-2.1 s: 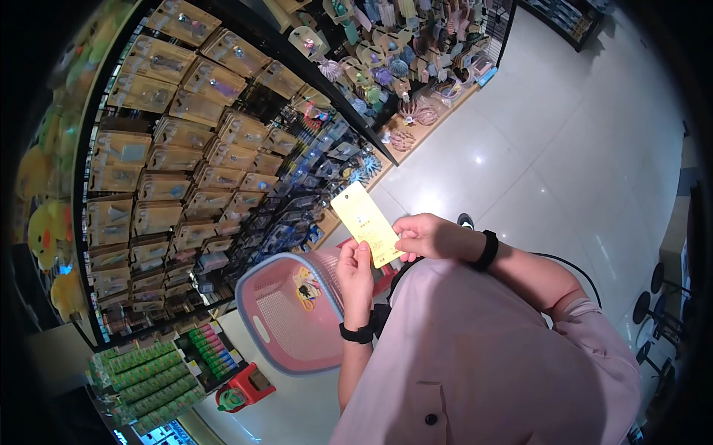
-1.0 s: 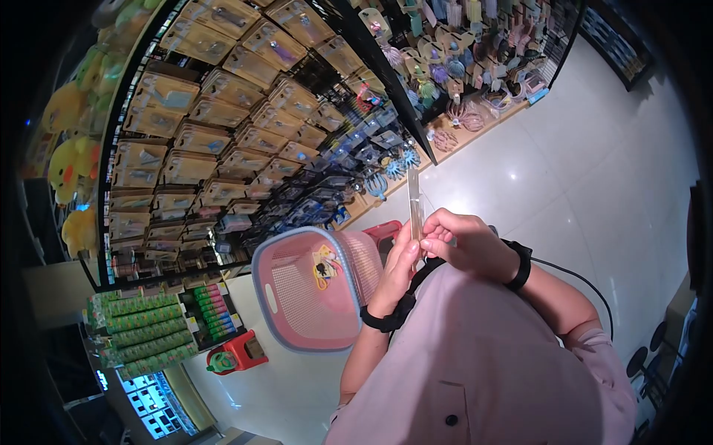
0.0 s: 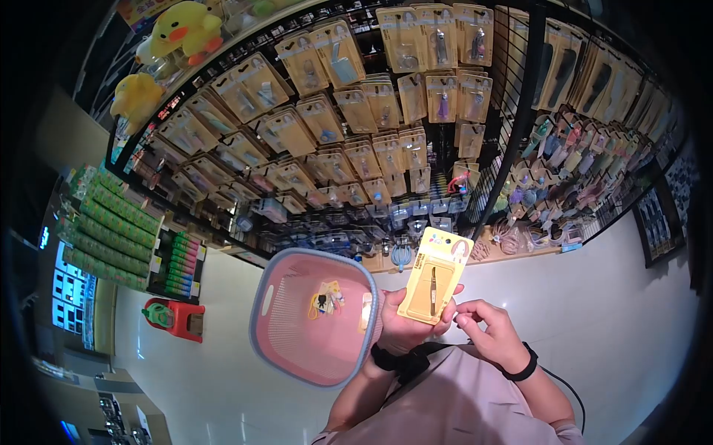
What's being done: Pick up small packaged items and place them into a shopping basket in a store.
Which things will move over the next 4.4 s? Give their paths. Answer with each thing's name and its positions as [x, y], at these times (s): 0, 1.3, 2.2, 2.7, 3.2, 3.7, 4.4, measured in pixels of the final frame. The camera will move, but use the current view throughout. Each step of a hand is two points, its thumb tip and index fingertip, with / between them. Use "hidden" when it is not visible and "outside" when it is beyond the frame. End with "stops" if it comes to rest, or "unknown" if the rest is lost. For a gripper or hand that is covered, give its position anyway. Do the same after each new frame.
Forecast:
yellow carded tweezers pack: [436, 276] [469, 156] [446, 146] [440, 139] stops
left hand: [405, 286]/[456, 284] [470, 188]/[468, 184] [448, 172]/[448, 169] [438, 154]/[440, 157] [440, 190]/[442, 193] [431, 276]/[428, 275] [425, 298]/[418, 294]
right hand: [463, 322]/[462, 310] [502, 186]/[497, 181] [488, 175]/[483, 177] [483, 188]/[480, 188] [489, 197]/[486, 197] [533, 137]/[517, 153] [592, 178]/[583, 226]

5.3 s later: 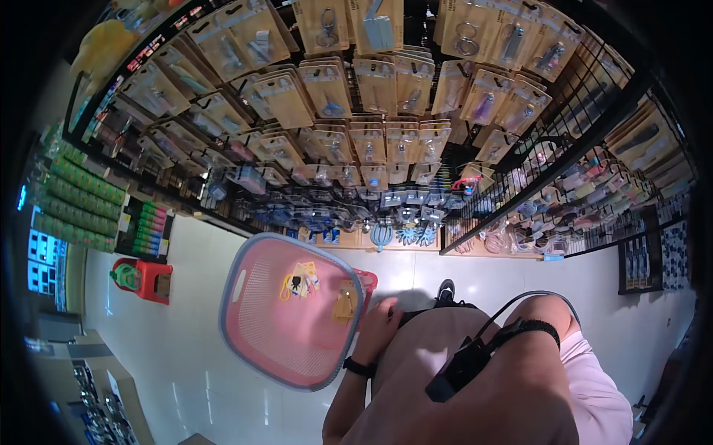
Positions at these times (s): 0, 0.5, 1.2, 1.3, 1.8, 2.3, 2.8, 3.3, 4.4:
yellow carded tweezers pack: [345, 301] [345, 301] [345, 296] [345, 294] [342, 294] [323, 305] [439, 288] [497, 263] [455, 248]
left hand: [401, 310]/[395, 300] [314, 327]/[316, 323] [349, 309]/[338, 305] [350, 308]/[336, 305] [346, 310]/[339, 306] [339, 318]/[335, 303] [447, 306]/[444, 286] [475, 293]/[458, 260] [458, 271]/[449, 259]
right hand: outside [460, 264]/[466, 285] [436, 327]/[441, 343] [433, 334]/[437, 348] [429, 334]/[431, 339] [442, 321]/[442, 321] [468, 334]/[470, 294] [516, 292]/[498, 274] [469, 288]/[459, 289]

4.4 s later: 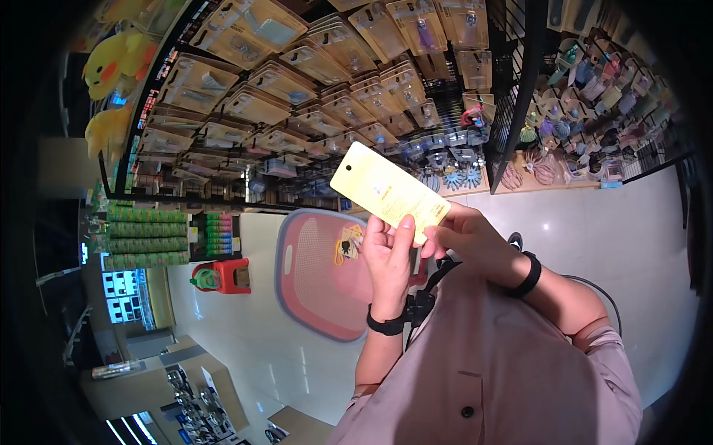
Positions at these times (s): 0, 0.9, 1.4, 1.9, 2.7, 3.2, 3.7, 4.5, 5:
yellow carded tweezers pack: [390, 192] [413, 188] [408, 199] [446, 197] [475, 180] [452, 108] [443, 97] [436, 79] [434, 69]
left hand: [404, 215]/[399, 203] [417, 213]/[388, 190] [394, 220]/[418, 197] [436, 221]/[446, 208] [473, 203]/[471, 196] [455, 131]/[451, 124] [444, 116]/[441, 111] [438, 95]/[441, 99] [383, 220]/[388, 218]
right hand: [428, 230]/[424, 233] [446, 233]/[440, 218] [445, 249]/[436, 225] [467, 241]/[460, 217] [547, 217]/[547, 198] [544, 211]/[542, 192] [530, 196]/[528, 181] [521, 221]/[522, 204] [523, 227]/[520, 212]

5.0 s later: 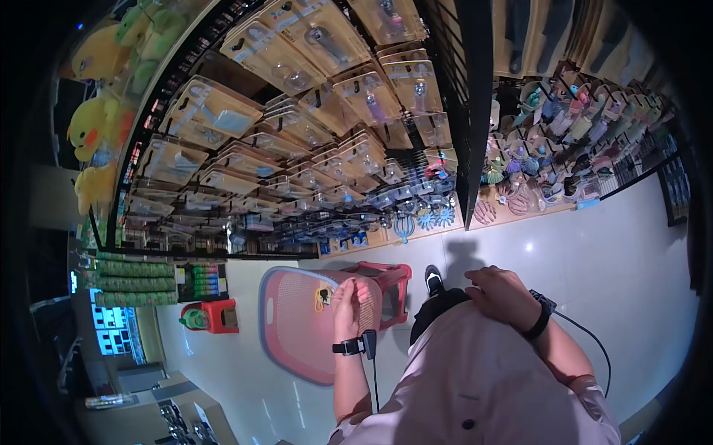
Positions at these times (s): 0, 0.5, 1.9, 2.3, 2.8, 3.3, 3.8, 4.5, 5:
yellow carded tweezers pack: hidden [346, 314] [301, 316] [353, 279] [431, 280] [401, 279] [345, 283] stops
yellow carded tweezers pack: hidden [344, 313] [290, 308] [337, 276] [437, 253] [425, 245] [384, 278] [388, 264] [388, 265]
left hand: [348, 283]/[354, 280] [312, 343]/[315, 344] [299, 309]/[302, 302] [350, 281]/[361, 266] [407, 255]/[436, 242] [379, 263]/[394, 247] [349, 271]/[361, 267] [352, 261]/[370, 275] [348, 263]/[372, 274]
right hand: [472, 293]/[470, 278] [418, 325]/[409, 314] [337, 321]/[336, 312] [363, 312]/[353, 263] [444, 289]/[468, 234] [443, 277]/[436, 238] [409, 288]/[390, 272] [418, 261]/[389, 282] [418, 264]/[389, 281]

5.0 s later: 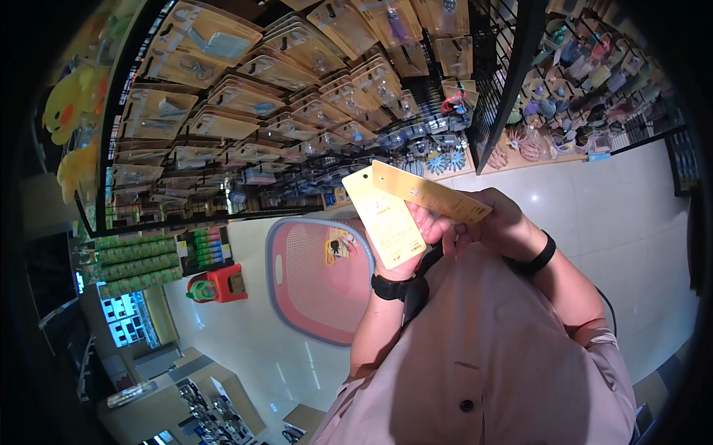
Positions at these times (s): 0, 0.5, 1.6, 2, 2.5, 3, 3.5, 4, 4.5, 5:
yellow carded tweezers pack: [383, 218] [387, 221] [395, 227] [401, 216] [401, 210] [446, 203] [480, 171] [434, 108] [419, 84] [410, 58]
yellow carded tweezers pack: [431, 194] [441, 194] [456, 185] [452, 179] [448, 169] [471, 192] [531, 160] [526, 134] [503, 104] [474, 107]
left hand: [375, 199]/[406, 209] [376, 201]/[405, 189] [387, 206]/[419, 184] [375, 199]/[415, 175] [369, 197]/[410, 169] [424, 183]/[445, 164] [474, 169]/[464, 154] [430, 107]/[420, 100] [416, 83]/[410, 77] [413, 90]/[414, 90]
right hand: [466, 192]/[432, 215] [476, 195]/[439, 212] [496, 190]/[452, 207] [492, 184]/[448, 205] [486, 173]/[446, 197] [500, 205]/[471, 181] [541, 189]/[532, 182] [537, 167]/[530, 157] [515, 135]/[511, 127] [489, 139]/[489, 131]

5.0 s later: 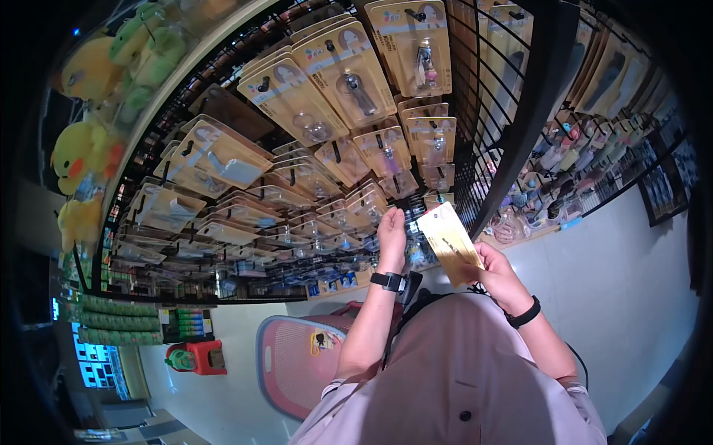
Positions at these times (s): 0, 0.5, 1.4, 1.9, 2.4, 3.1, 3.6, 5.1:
yellow carded tweezers pack: [451, 244] [413, 220] [402, 190] [402, 190] [402, 190] [402, 190] [402, 190] hidden
left hand: [399, 210]/[399, 207] [397, 259]/[404, 259] [406, 266]/[411, 268] [389, 327]/[404, 312] [482, 366]/[487, 357] [534, 396]/[529, 389] [589, 418]/[579, 423] [393, 406]/[410, 412]
right hand: [463, 266]/[463, 257] [423, 241]/[424, 231] [422, 223]/[424, 218] [491, 299]/[491, 300] [508, 318]/[510, 319] [516, 312]/[519, 312] stops

